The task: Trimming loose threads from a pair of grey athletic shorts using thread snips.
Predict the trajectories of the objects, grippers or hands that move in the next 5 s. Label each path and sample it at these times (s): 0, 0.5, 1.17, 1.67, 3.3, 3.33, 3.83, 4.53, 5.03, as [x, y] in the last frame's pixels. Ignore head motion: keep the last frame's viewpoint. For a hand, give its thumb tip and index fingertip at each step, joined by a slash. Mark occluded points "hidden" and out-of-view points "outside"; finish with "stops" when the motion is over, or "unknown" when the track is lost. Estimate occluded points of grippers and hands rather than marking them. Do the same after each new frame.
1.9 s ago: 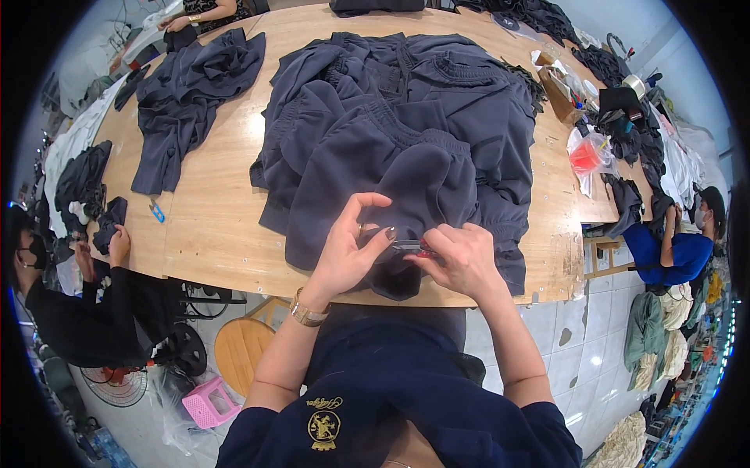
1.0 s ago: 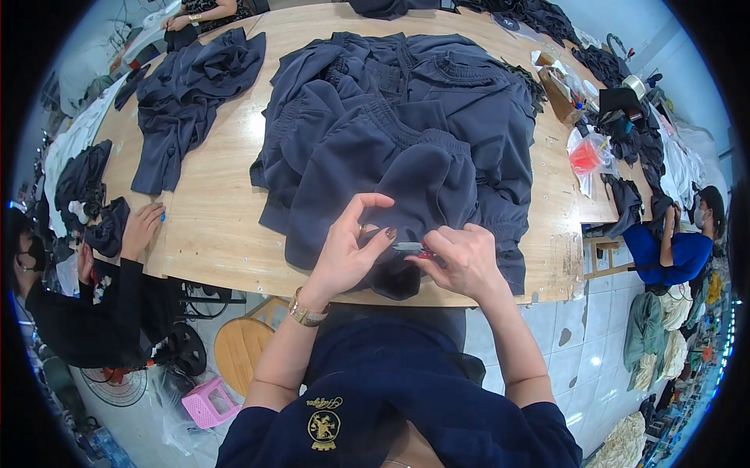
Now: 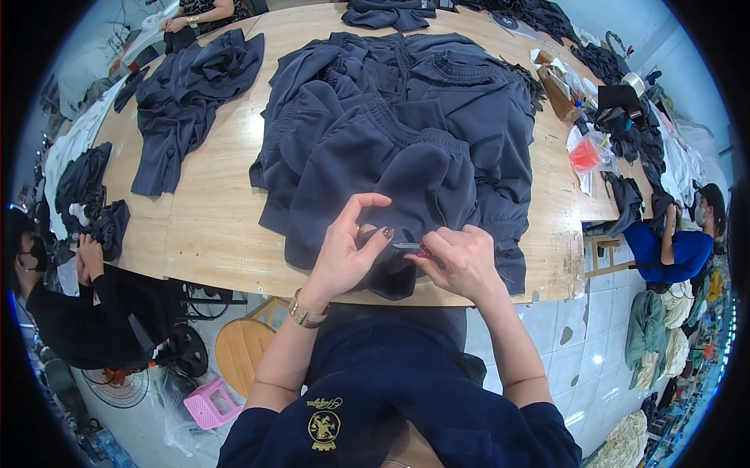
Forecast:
left hand: [388, 231]/[386, 205] [381, 227]/[381, 199] [384, 228]/[387, 203] [385, 228]/[387, 202] [388, 227]/[384, 200] [388, 227]/[384, 200] [389, 230]/[391, 199] [392, 231]/[394, 197] [396, 232]/[398, 195]

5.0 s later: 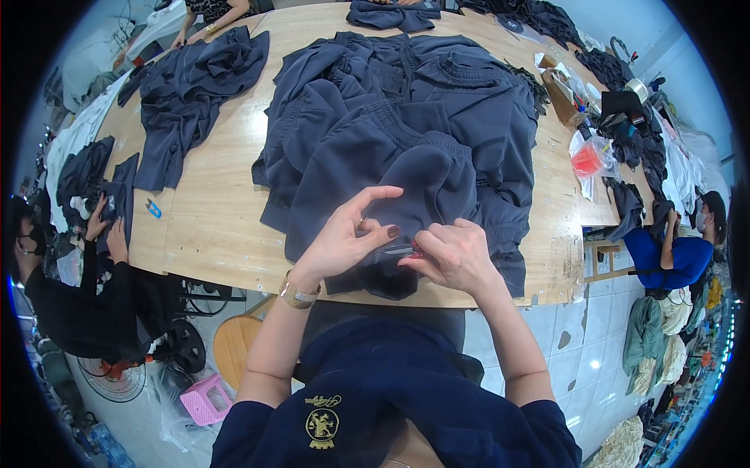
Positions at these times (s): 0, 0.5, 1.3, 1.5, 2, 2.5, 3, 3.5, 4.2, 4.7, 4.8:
grey athletic shorts: [384, 181] [384, 184] [380, 195] [382, 193] [392, 200] [385, 197] [383, 198] stops
red thread snips: [412, 249] [434, 232] [469, 210] [489, 215] [517, 229] [512, 230] [492, 233] [481, 250] [477, 238] [424, 267] [419, 262]
left hand: [398, 232]/[400, 195] [397, 233]/[400, 198] [389, 282]/[369, 292] [390, 274]/[395, 268] [358, 275]/[348, 253] [126, 414]/[50, 302] [154, 343]/[103, 236] [233, 191]/[230, 163] [335, 271]/[324, 283] [386, 269]/[380, 268] [383, 269]/[381, 271]
right hand: [403, 265]/[428, 250] [418, 245]/[434, 238] [438, 215]/[456, 220] [457, 213]/[472, 221] [494, 220]/[505, 230] [483, 225]/[497, 235] [464, 228]/[480, 237] [462, 255]/[480, 258] [452, 235]/[464, 250] [410, 267]/[423, 269] [402, 266]/[413, 266]

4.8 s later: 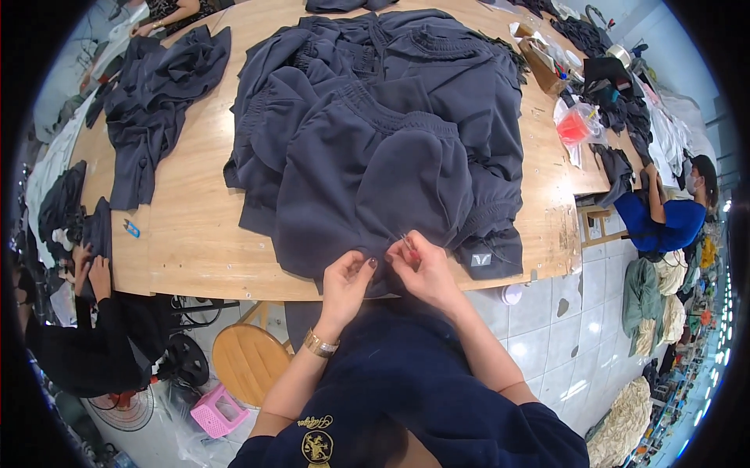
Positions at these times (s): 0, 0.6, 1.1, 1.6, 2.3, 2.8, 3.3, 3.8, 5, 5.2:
red thread snips: [411, 249] [425, 224] [421, 231] [421, 248] [412, 266] [407, 263] [425, 242] [413, 248] [412, 259] [413, 258]
left hand: [374, 261]/[372, 263] [369, 263]/[360, 266] [380, 272]/[373, 259] [365, 259]/[369, 257] [366, 253]/[371, 250] [369, 252]/[372, 248] [365, 248]/[372, 247] [368, 253]/[360, 245] [373, 264]/[353, 248] [373, 265]/[354, 251]
right hand: [394, 255]/[406, 255] [396, 248]/[417, 244] [388, 256]/[412, 250] [392, 268]/[413, 260] [403, 276]/[429, 266] [396, 272]/[425, 263] [410, 252]/[420, 252] [398, 259]/[397, 254] [402, 270]/[398, 264] [401, 268]/[399, 263]

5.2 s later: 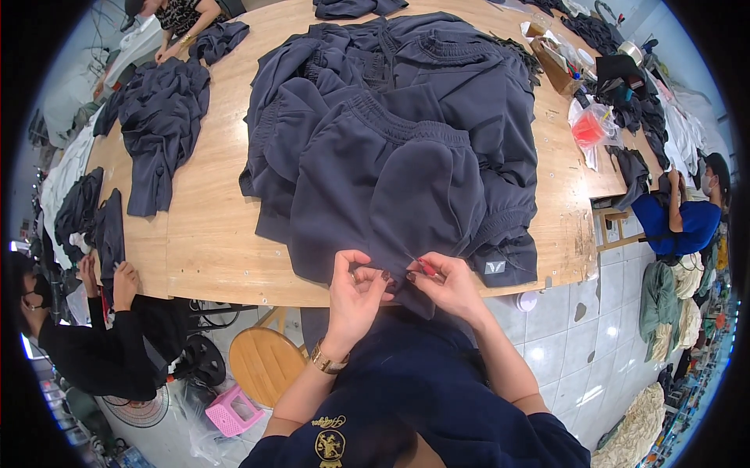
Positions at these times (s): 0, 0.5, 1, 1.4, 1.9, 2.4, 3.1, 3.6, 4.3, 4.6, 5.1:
red thread snips: [425, 267] [428, 259] [429, 260] [425, 260] [417, 257] [409, 258] [429, 248] [435, 256] [442, 245] [427, 253] [429, 249]
left hand: [385, 274]/[367, 260] [380, 274]/[382, 261] [383, 270]/[388, 262] [372, 258]/[374, 253] [371, 253]/[373, 248] [370, 250]/[372, 247] [338, 258]/[343, 262] [387, 274]/[389, 271] stops
right hand: [413, 276]/[411, 272] [412, 274]/[410, 271] [413, 275]/[412, 273] [412, 275]/[411, 273] [409, 263]/[426, 261] [401, 266]/[424, 264] [410, 259]/[426, 258] [410, 269]/[420, 261] [411, 267]/[433, 261] [408, 265]/[422, 259] [407, 265]/[421, 256]

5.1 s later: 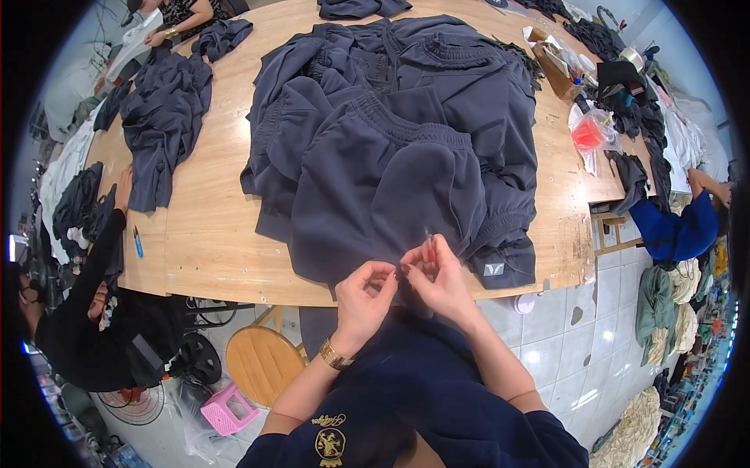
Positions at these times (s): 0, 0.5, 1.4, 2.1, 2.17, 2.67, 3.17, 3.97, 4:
red thread snips: [430, 250] [439, 245] [418, 270] [422, 263] [427, 259] [430, 247] [432, 247] [427, 261] [428, 262]
left hand: [392, 274]/[392, 271] [394, 278]/[392, 275] [388, 274]/[381, 254] [389, 273]/[380, 254] [389, 272]/[380, 253] [399, 282]/[398, 261] [390, 267]/[383, 261] [389, 262]/[383, 254] [389, 262]/[383, 254]
right hand: [407, 266]/[421, 257] [412, 267]/[428, 256] [412, 282]/[433, 275] [413, 274]/[428, 270] [415, 270]/[428, 266] [418, 255]/[412, 261] [408, 249]/[406, 244] [424, 263]/[432, 266] [422, 265]/[432, 268]

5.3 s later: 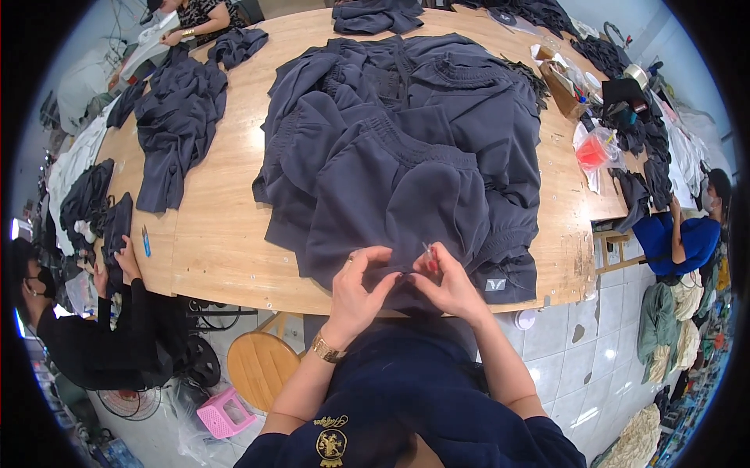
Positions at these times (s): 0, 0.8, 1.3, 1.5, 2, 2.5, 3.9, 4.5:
red thread snips: [430, 259] [478, 250] [457, 248] [403, 253] [416, 272] [431, 260] [408, 263] [411, 263]
left hand: [391, 273]/[384, 254] [323, 264]/[323, 260] [319, 252]/[335, 239] [339, 260]/[352, 250] [372, 268]/[387, 272] [353, 253]/[371, 250] stops
right hand: [413, 277]/[431, 268] [455, 254]/[469, 255] [429, 252]/[442, 245] [385, 266]/[397, 256] [400, 275]/[413, 269] [413, 267]/[427, 260] [397, 273]/[416, 269] [400, 271]/[417, 270]

